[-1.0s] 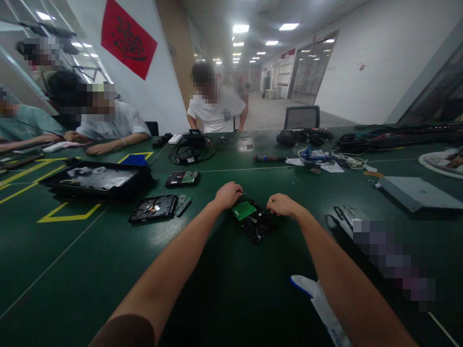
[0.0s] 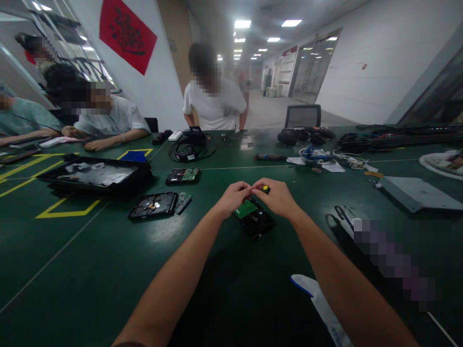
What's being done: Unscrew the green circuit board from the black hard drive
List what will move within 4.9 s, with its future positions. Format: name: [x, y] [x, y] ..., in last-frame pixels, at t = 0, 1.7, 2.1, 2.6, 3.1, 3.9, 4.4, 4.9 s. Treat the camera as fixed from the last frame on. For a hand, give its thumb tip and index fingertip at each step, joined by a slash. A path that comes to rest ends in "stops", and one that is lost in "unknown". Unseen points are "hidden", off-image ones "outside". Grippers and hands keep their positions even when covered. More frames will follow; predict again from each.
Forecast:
yellow and black screwdriver: [263, 189] [268, 201] [270, 203] [269, 203] [282, 199] [285, 197] [290, 193] [268, 200]
left hand: [253, 189]/[251, 193] [241, 197]/[237, 195] [209, 182]/[213, 195] [220, 189]/[223, 206] [226, 195]/[222, 209] [232, 196]/[234, 194] [237, 195]/[233, 195] [242, 199]/[240, 199]
right hand: [254, 189]/[252, 189] [264, 206]/[263, 209] [266, 207]/[266, 209] [264, 209]/[265, 209] [292, 179]/[295, 182] [299, 182]/[301, 185] [293, 170]/[295, 172] [266, 205]/[264, 206]

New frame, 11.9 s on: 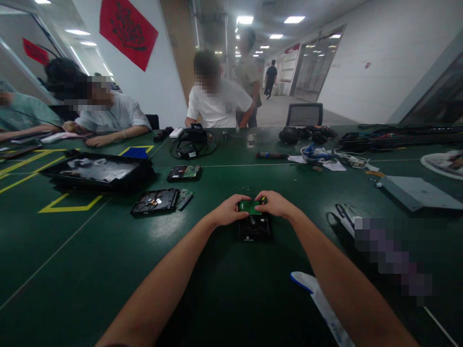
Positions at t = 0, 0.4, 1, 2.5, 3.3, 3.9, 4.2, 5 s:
yellow and black screwdriver: [262, 201] [262, 200] [261, 197] [261, 196] [268, 180] stops
left hand: [248, 215]/[251, 199] [249, 213]/[249, 199] [250, 209]/[249, 192] stops
right hand: [256, 208]/[256, 202] [256, 206]/[256, 200] [256, 202]/[254, 197] [256, 199]/[255, 193] [264, 177]/[267, 172] stops

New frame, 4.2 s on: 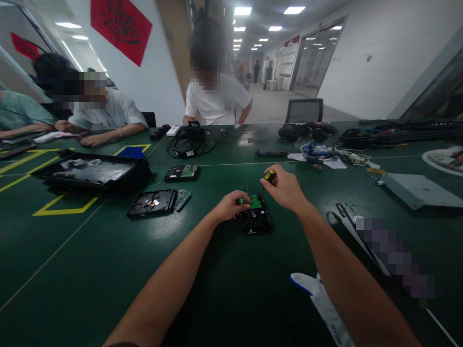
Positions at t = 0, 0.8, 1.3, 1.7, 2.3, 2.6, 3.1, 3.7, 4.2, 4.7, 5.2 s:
yellow and black screwdriver: [265, 180] [265, 181] [264, 181] [264, 182] [264, 182] [263, 181] [265, 181] [264, 182] [263, 185] stops
right hand: [264, 180]/[266, 174] [263, 180]/[266, 174] [263, 181]/[264, 174] [262, 182]/[263, 175] [262, 181]/[264, 175] [261, 182]/[262, 175] [262, 181]/[264, 174] [261, 182]/[263, 175] [261, 186]/[256, 176] stops

